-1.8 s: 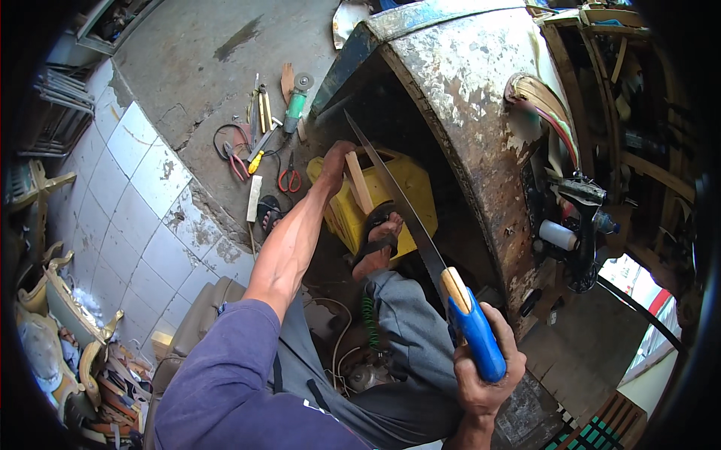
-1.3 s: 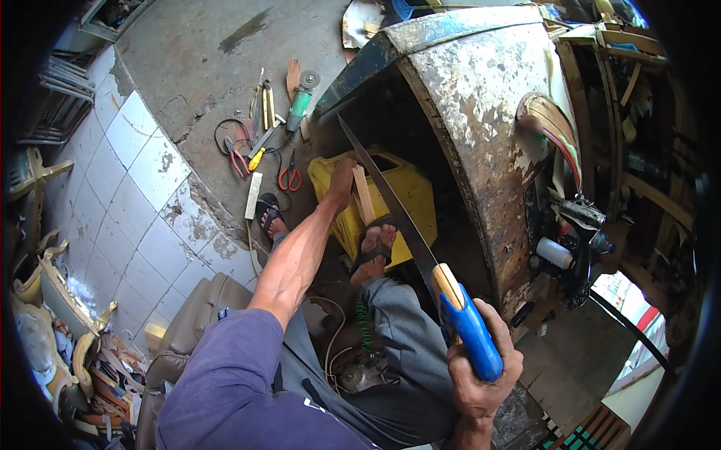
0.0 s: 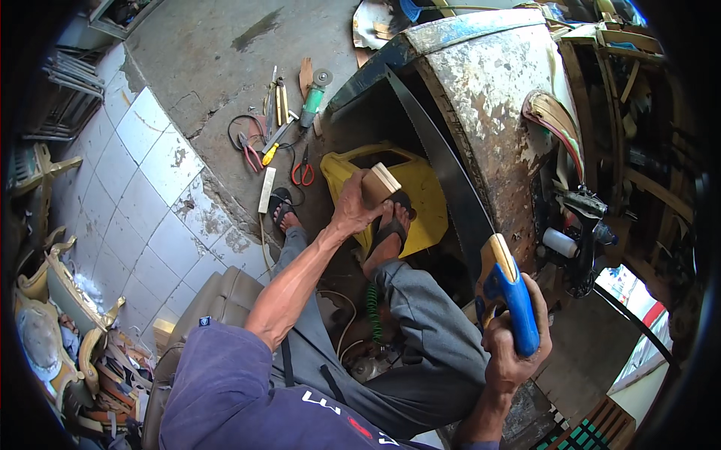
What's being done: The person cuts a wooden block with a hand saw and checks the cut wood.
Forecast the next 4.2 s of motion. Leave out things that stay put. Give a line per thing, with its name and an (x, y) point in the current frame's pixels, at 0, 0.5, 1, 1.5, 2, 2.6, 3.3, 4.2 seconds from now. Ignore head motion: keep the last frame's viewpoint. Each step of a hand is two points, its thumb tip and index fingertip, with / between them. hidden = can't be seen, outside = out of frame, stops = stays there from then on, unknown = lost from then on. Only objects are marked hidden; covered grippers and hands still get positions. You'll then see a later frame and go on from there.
hand saw with blue handle: (467, 216) (481, 211) (512, 190) (505, 191) (508, 216) (491, 221) (461, 213) (421, 219)
wooden block: (377, 187) (381, 194) (375, 187) (366, 168) (360, 186) (377, 179) (381, 183) (380, 193)
left hand: (387, 207)/(370, 173) (376, 201)/(369, 177) (351, 183)/(358, 168) (376, 185)/(350, 165) (372, 197)/(351, 192) (393, 185)/(367, 183) (399, 193)/(382, 197) (371, 167)/(367, 166)
right hand: (497, 330)/(520, 280) (504, 335)/(530, 285) (530, 318)/(559, 262) (528, 317)/(555, 262) (522, 335)/(547, 287) (508, 338)/(545, 296) (500, 326)/(530, 283) (453, 295)/(462, 256)

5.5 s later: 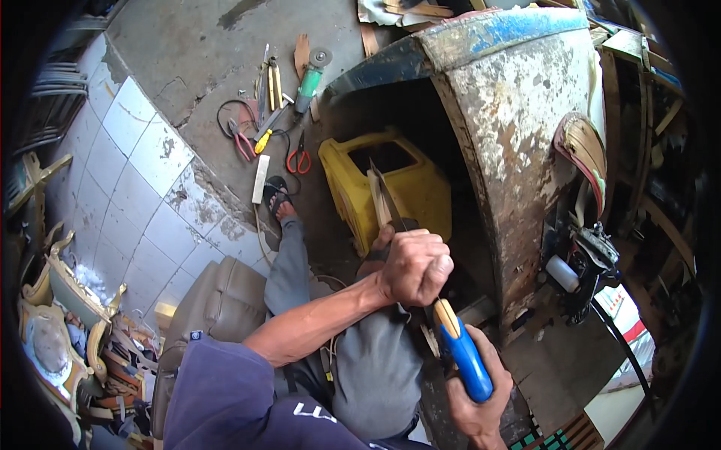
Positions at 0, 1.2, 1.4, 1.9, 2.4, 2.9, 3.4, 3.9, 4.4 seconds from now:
hand saw with blue handle: (428, 301) (417, 262) (432, 280) (423, 242) (414, 211) (413, 210) (413, 224) (423, 245) (434, 267)
left hand: (445, 241)/(432, 256) (435, 238)/(423, 246) (442, 251)/(430, 258) (436, 226)/(427, 235) (426, 198)/(421, 209) (431, 208)/(418, 212) (433, 220)/(420, 222) (433, 238)/(420, 239) (442, 247)/(430, 253)
right hand: (456, 352)/(464, 310) (435, 330)/(448, 291) (447, 345)/(456, 303) (443, 314)/(455, 276) (434, 283)/(444, 247) (432, 288)/(442, 251) (434, 300)/(446, 263) (442, 319)/(450, 279) (450, 331)/(460, 291)

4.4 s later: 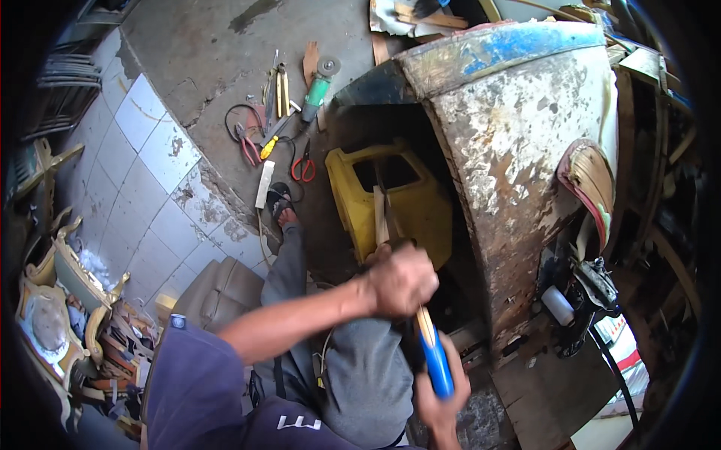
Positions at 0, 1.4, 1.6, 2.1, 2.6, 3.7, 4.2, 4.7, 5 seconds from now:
hand saw with blue handle: (416, 295) (415, 314) (389, 236) (392, 239) (384, 248) (395, 332) (389, 310) (392, 319) (374, 213)
left hand: (427, 274)/(414, 279) (434, 282)/(416, 282) (420, 235)/(406, 233) (415, 226)/(401, 228) (420, 242)/(402, 242) (375, 193)/(371, 188) (373, 181)/(367, 177) (377, 188)/(368, 183) (373, 178)/(368, 175)
right hand: (424, 361)/(439, 322) (430, 394)/(438, 356) (409, 312)/(424, 276) (406, 308)/(420, 273) (411, 321)/(425, 284) (426, 398)/(441, 359) (417, 374)/(429, 337) (421, 377)/(430, 342) (399, 263)/(408, 229)

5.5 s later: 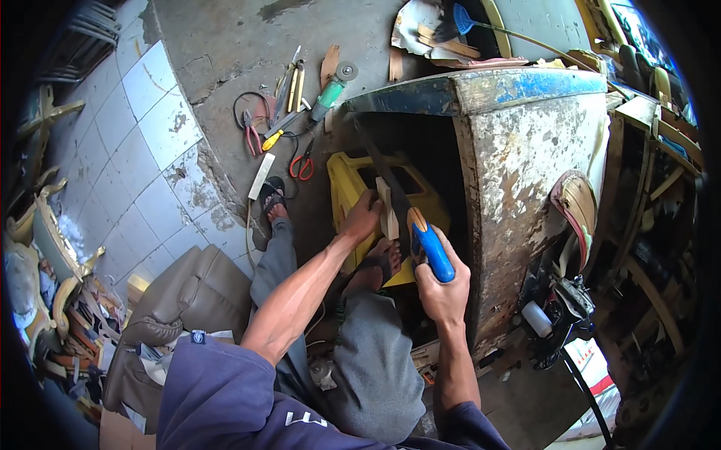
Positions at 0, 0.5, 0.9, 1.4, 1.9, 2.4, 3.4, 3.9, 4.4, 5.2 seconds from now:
hand saw with blue handle: (400, 202) (330, 227) (221, 116) (239, 94) (322, 60) (317, 54) stops
wooden block: (386, 208) (301, 188) (180, 235) (123, 161) (155, 95) (211, 59) (208, 69) (213, 77) (215, 75) (226, 80)
long thin metal blade: (287, 72) (287, 72) (287, 72) (287, 72) (287, 72) (293, 82) (257, 52) stops
left hand: (383, 204)/(377, 191) (313, 189)/(299, 154) (220, 232)/(216, 193) (157, 179)/(152, 166) (170, 114)/(159, 108) (220, 78)/(213, 63) (213, 85)/(219, 72) (215, 93)/(220, 78) (218, 91)/(219, 79) (230, 81)/(236, 82)
right hand: (424, 264)/(431, 228) (402, 304)/(409, 238) (261, 271)/(265, 151) (251, 119)/(253, 82) (315, 108)/(321, 93) (293, 111)/(309, 107) (246, 58)/(251, 61) (245, 64)/(249, 65) (249, 64)/(251, 68) (247, 71)/(251, 72)

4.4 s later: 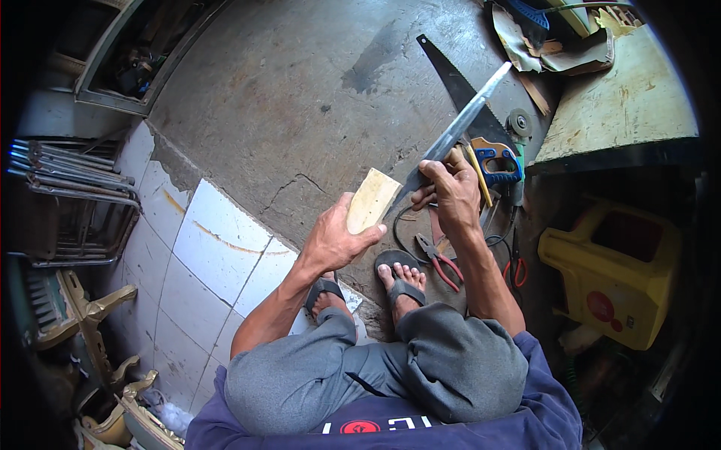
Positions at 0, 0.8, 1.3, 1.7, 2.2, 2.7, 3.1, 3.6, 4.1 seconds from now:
wooden block: (372, 202) (360, 204) (377, 206) (376, 206) (380, 217) (393, 223) (389, 227) stops
long thin metal blade: (445, 142) (414, 142) (380, 168) (404, 162) (420, 177) (393, 140) (375, 149) (366, 146) (363, 147)
left hand: (382, 229)/(360, 207) (362, 203)/(364, 202) (359, 216)/(347, 211) (378, 200)/(355, 174) (373, 197)/(360, 184) (388, 211)/(386, 195) (387, 212)/(385, 196) stops
right hand: (426, 159)/(426, 166) (407, 175)/(408, 175) (398, 193)/(400, 187) (413, 188)/(416, 186) (425, 207)/(428, 204) (402, 180)/(401, 172) (389, 190)/(391, 180) (384, 191)/(388, 181) (380, 189)/(385, 179)

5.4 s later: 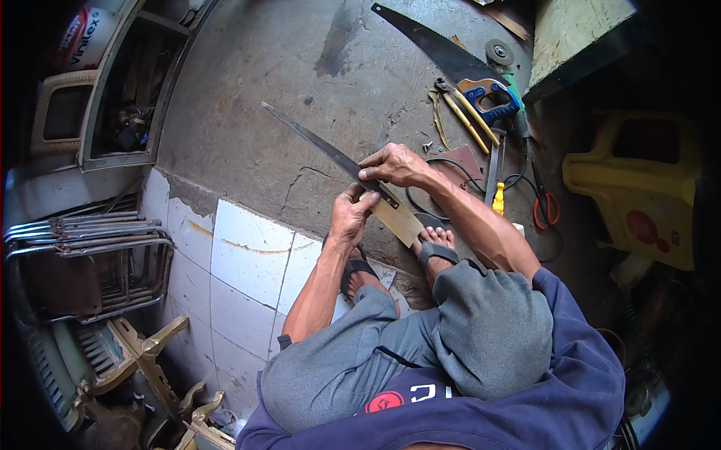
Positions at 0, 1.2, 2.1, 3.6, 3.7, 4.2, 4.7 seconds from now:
wooden block: (394, 216) (305, 209) hidden (687, 225) (685, 221) (685, 222) (680, 218)
long thin metal blade: (332, 154) (394, 140) hidden hidden hidden hidden hidden
yellow plastic stool: (636, 189) (636, 189) (671, 192) (691, 193) stops
left hand: (376, 194)/(372, 181) (299, 174)/(303, 170) unknown
right hand: (361, 175)/(363, 165) (488, 119)/(479, 98) unknown

